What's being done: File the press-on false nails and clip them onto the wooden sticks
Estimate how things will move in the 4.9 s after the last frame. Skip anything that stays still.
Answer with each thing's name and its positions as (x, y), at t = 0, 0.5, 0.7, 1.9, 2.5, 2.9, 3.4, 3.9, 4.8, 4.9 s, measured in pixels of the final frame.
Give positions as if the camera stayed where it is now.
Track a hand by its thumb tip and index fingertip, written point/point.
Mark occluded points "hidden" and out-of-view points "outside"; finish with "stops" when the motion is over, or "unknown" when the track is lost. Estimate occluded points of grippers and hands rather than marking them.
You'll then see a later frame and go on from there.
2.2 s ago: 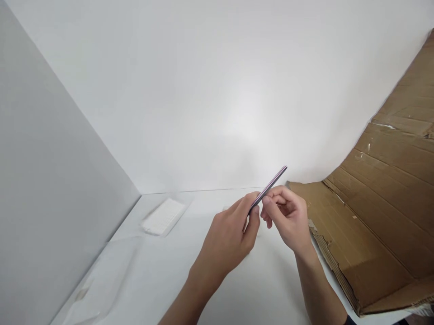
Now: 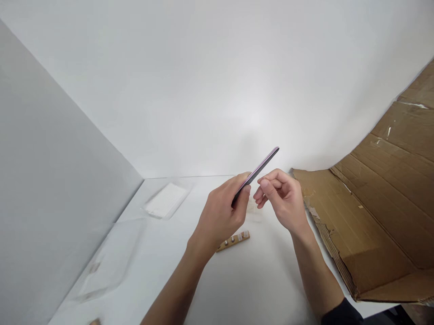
clear false nail: (259, 181) (258, 180) (257, 182) (257, 177) (269, 171) (267, 181) (258, 179) (261, 177) (255, 178) (261, 175)
left hand: (245, 187)/(255, 189) (245, 189)/(255, 185) (244, 190)/(255, 184) (247, 187)/(257, 182) (249, 187)/(258, 189) (251, 182)/(256, 183) (251, 187)/(252, 198) (248, 184)/(252, 192) (247, 187)/(256, 187) (250, 189)/(258, 191)
right hand: (261, 179)/(262, 188) (257, 182)/(259, 190) (256, 184)/(260, 194) (260, 182)/(251, 183) (270, 174)/(269, 180) (269, 178)/(270, 189) (258, 178)/(264, 187) (265, 179)/(265, 185) (257, 177)/(261, 190) (260, 174)/(266, 189)

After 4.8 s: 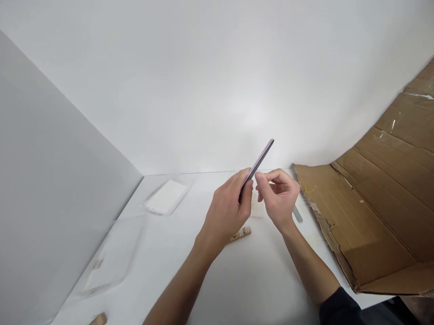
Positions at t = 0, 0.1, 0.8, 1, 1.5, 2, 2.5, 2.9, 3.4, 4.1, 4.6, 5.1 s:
black nail file: (254, 169) (259, 171) (253, 168) (256, 167) (254, 168) (235, 158) (238, 158) (246, 163) (255, 166) (250, 162) (259, 170) (259, 170)
left hand: (247, 183)/(257, 183) (250, 185)/(259, 188) (248, 180)/(256, 182) (249, 180)/(256, 185) (248, 180)/(255, 183) (242, 169)/(248, 173) (242, 170)/(250, 171) (245, 178)/(253, 173) (252, 181)/(260, 178) (249, 177)/(256, 173) (257, 180)/(263, 184) (255, 181)/(264, 177)
right hand: (258, 172)/(262, 186) (261, 169)/(267, 185) (262, 169)/(265, 182) (263, 169)/(265, 182) (254, 175)/(261, 187) (258, 175)/(262, 187) (256, 174)/(261, 187) (259, 170)/(263, 184) (263, 168)/(266, 183) (265, 167)/(268, 178) (264, 173)/(264, 174) (263, 174)/(260, 176)

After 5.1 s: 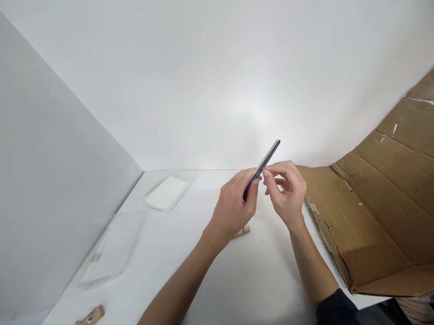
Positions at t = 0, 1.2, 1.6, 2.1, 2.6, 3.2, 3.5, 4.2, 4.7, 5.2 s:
black nail file: (261, 168) (197, 206) (195, 214) (189, 225) stops
grey nail buffer: (295, 216) (295, 216) (295, 216) (295, 216) (295, 216) (293, 203) (299, 199) (265, 225) (260, 230) (259, 231)
clear false nail: (264, 171) (275, 197) (280, 221) (265, 218) (264, 226) (267, 233) (264, 229) (255, 220) stops
left hand: (257, 179)/(266, 176) (198, 219)/(197, 205) (203, 218)/(196, 205) (260, 221)/(263, 216) (262, 228)/(263, 229) (268, 232)/(264, 236) (263, 228)/(261, 232) (254, 220)/(253, 223) stops
right hand: (265, 172)/(262, 175) (277, 200)/(273, 198) (283, 221)/(280, 222) (272, 218)/(266, 216) (265, 226)/(264, 229) (294, 211)/(297, 203) (300, 208)/(301, 204) (272, 223)/(265, 227) (266, 228)/(268, 242) (265, 229)/(268, 245)

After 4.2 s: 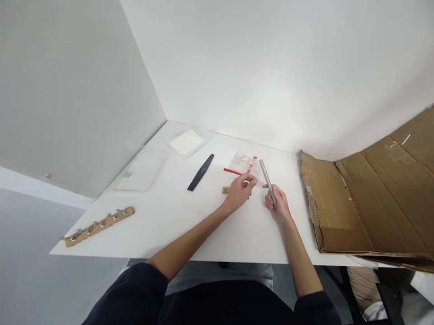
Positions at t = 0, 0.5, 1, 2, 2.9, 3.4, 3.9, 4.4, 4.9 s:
grey nail buffer: (268, 182) (262, 186) stops
right hand: (272, 185)/(264, 189) (266, 188)/(264, 201) (265, 189)/(263, 203) (264, 189)/(260, 207) (265, 189)/(261, 205) (264, 189)/(260, 206) (263, 190)/(260, 207) (264, 190)/(261, 207) (264, 188)/(263, 203)

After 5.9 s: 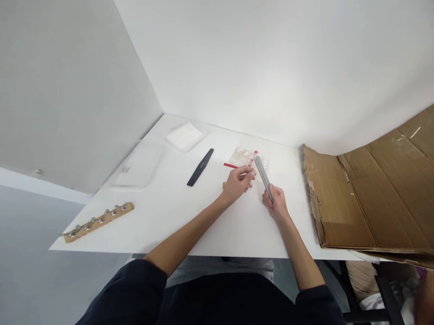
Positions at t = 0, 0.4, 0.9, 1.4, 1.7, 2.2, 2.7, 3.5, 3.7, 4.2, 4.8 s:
clear false nail: (255, 172) (253, 170) (256, 172) (255, 172) (256, 173) (254, 168) (255, 172) (258, 176) (261, 180) (259, 177) (258, 175)
left hand: (259, 172)/(255, 176) (259, 172)/(254, 176) (259, 174)/(255, 177) (259, 174)/(255, 178) (261, 176)/(255, 179) (256, 171)/(253, 174) (257, 173)/(255, 176) (258, 175)/(256, 178) (260, 180)/(259, 184) (258, 177)/(257, 181) (258, 176)/(256, 179)

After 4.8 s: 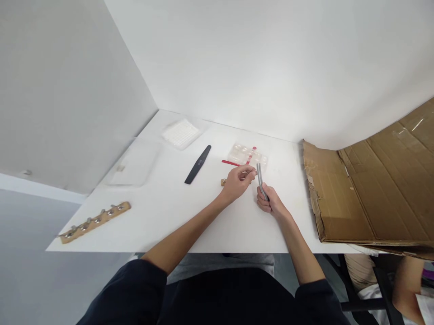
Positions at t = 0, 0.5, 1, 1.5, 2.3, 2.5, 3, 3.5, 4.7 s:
grey nail buffer: (261, 182) (264, 180) (264, 180) (262, 180) (263, 177) (260, 178) (264, 177) (261, 179) (265, 174)

